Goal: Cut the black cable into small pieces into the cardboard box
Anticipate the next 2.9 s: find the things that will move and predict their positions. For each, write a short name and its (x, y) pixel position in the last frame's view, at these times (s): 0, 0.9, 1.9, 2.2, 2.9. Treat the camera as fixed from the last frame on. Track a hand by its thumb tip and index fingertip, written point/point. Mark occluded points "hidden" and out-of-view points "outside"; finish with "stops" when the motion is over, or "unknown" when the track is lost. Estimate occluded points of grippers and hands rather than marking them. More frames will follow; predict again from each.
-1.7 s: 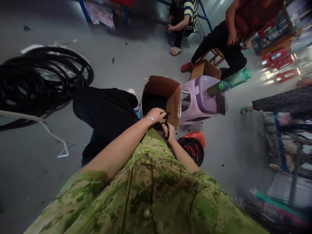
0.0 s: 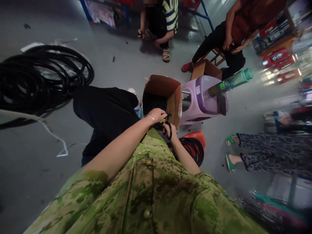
black scissors: (169, 125) (167, 124) (167, 124) (165, 125) (160, 128)
left hand: (167, 115)/(165, 117) (165, 112)/(164, 114) (165, 113)/(163, 116) (163, 113)/(162, 116) (164, 106)/(162, 111)
right hand: (163, 123)/(164, 128) (163, 123)/(163, 128) (163, 123)/(164, 129) (162, 123)/(162, 129) (154, 125)/(157, 131)

